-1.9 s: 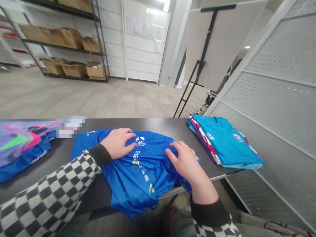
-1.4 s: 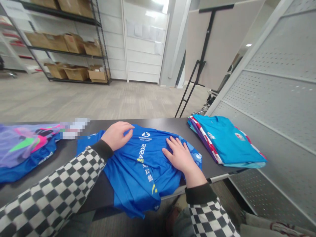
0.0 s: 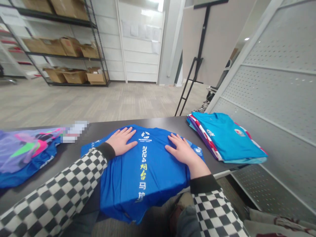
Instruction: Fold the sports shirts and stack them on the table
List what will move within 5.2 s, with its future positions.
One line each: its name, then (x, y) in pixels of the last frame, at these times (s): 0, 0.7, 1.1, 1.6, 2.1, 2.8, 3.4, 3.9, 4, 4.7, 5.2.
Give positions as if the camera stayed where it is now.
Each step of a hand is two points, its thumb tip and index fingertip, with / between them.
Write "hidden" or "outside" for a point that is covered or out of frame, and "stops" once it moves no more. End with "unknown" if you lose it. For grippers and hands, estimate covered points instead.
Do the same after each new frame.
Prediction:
royal blue marathon T-shirt: (144, 169) (140, 167) (147, 166) (156, 164) (159, 169) (163, 163) (157, 164) (156, 163) (156, 164) (153, 161) (149, 159)
left hand: (137, 142)/(135, 131) (139, 131)/(136, 125) (168, 132)/(165, 123) (179, 132)/(178, 128) (184, 140)/(182, 130) (181, 135)/(178, 139) (178, 142)/(184, 136) (181, 138)/(180, 133) (181, 140)/(181, 133) (150, 136)/(152, 134) (84, 151)/(90, 144)
right hand: (166, 146)/(169, 136) (168, 154)/(169, 143) (177, 148)/(176, 142) (186, 144)/(186, 143) (196, 135)/(195, 128) (188, 139)/(189, 138) (197, 138)/(201, 133) (187, 144)/(184, 140) (187, 143)/(185, 137) (186, 140)/(186, 133) (174, 145)/(169, 141)

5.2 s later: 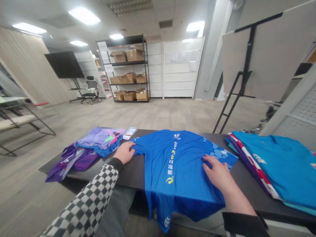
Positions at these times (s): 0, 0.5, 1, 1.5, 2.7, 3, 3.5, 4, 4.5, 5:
royal blue marathon T-shirt: (178, 169) (178, 170) (180, 171) (179, 171) (183, 170) (179, 171) (177, 171) (182, 174) (184, 176) (177, 170)
left hand: (133, 149)/(136, 145) (151, 163)/(155, 161) (150, 172)/(152, 165) (142, 174)/(144, 166) (166, 152)/(166, 144) (163, 144)/(160, 138) (174, 138)/(171, 135) (194, 139)/(194, 137) (209, 147)/(208, 144) (155, 164)/(154, 161)
right hand: (205, 163)/(200, 158) (205, 165)/(202, 162) (212, 169)/(208, 165) (212, 172)/(208, 167) (203, 163)/(202, 162) (209, 168)/(204, 166) (214, 163)/(207, 162) (219, 164)/(212, 162) (231, 171)/(228, 167) (227, 163)/(222, 160)

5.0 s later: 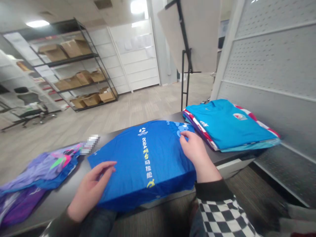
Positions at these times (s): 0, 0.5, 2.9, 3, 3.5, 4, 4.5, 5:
royal blue marathon T-shirt: (143, 161) (146, 158) (163, 157) (163, 154) (158, 154) (159, 154) (156, 157) (154, 158)
left hand: (112, 169)/(114, 165) (108, 212)/(109, 199) (129, 134)/(130, 135) (132, 135)/(133, 135) (134, 133)/(136, 132) (140, 136)/(138, 129) (148, 146)/(149, 139) (149, 147)/(150, 137)
right hand: (182, 136)/(179, 135) (140, 164)/(139, 163) outside (133, 215)/(137, 227) (133, 196)/(133, 200) (151, 196)/(158, 197) (134, 200)/(138, 200) (136, 197)/(137, 201)

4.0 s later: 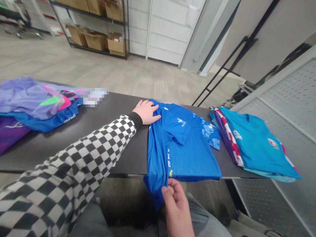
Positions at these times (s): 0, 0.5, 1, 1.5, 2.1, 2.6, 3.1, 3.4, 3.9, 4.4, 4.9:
royal blue marathon T-shirt: (180, 145) (178, 148) (177, 148) (178, 152) (177, 148) (176, 147) (177, 146) (177, 147) (175, 146) stops
left hand: (161, 115)/(158, 106) (169, 131)/(170, 123) (171, 133)/(172, 122) (187, 140)/(189, 133) (172, 110)/(171, 109) (156, 99)/(157, 98) (155, 105)/(161, 103) (158, 105)/(165, 103) (157, 100)/(158, 95) (158, 111)/(160, 108) (168, 124)/(166, 111)
right hand: (164, 185)/(164, 184) (152, 186)/(149, 183) (152, 183)/(146, 182) (148, 180)/(145, 186) (156, 179)/(151, 187) (155, 182)/(148, 186) (155, 183)/(149, 184) (152, 188)/(147, 186) (151, 185)/(144, 190) (153, 184)/(145, 189) (150, 183)/(145, 189)

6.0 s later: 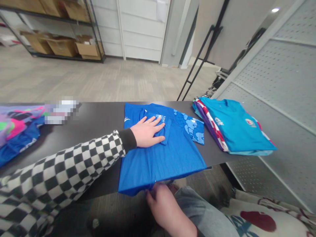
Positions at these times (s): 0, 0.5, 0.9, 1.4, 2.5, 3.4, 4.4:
royal blue marathon T-shirt: (159, 150) (160, 151) (156, 150) (159, 150) (157, 149) (156, 150) (140, 145)
left hand: (165, 139)/(164, 126) (168, 132)/(172, 124) (144, 122)/(148, 121) (144, 131)/(149, 131) (137, 131)/(137, 131) (130, 128)/(127, 131) (184, 175)/(185, 179)
right hand: (149, 191)/(147, 195) (161, 213)/(166, 225) (202, 131)/(205, 135) (192, 114)/(191, 113) (161, 107)/(154, 106) (164, 106)/(162, 107) (155, 112)/(153, 108)

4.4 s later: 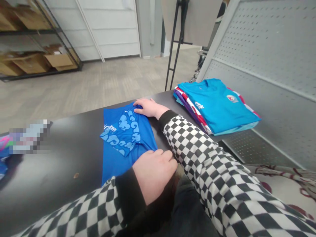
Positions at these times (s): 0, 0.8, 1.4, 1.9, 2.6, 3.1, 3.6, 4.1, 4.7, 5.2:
royal blue marathon T-shirt: (126, 148) (130, 155) (137, 153) (139, 149) (142, 150) (143, 148) (142, 151) (141, 151) (143, 148) (133, 149)
left hand: (168, 169)/(170, 172) (160, 201)/(151, 198) (164, 201)/(160, 205) (149, 219)/(148, 202) (116, 131)/(106, 136) (107, 128)/(108, 126) (128, 150)/(136, 143) (117, 134)/(123, 127) (111, 126)/(115, 119) (100, 120)/(105, 113)
right hand: (135, 111)/(133, 107) (135, 111)/(133, 107) (135, 110)/(133, 106) (136, 109)/(134, 105) (140, 104)/(140, 104) (140, 104)/(139, 103) (139, 104)/(139, 103) (141, 103)/(139, 103) (137, 105)/(137, 102) (129, 115)/(126, 113)

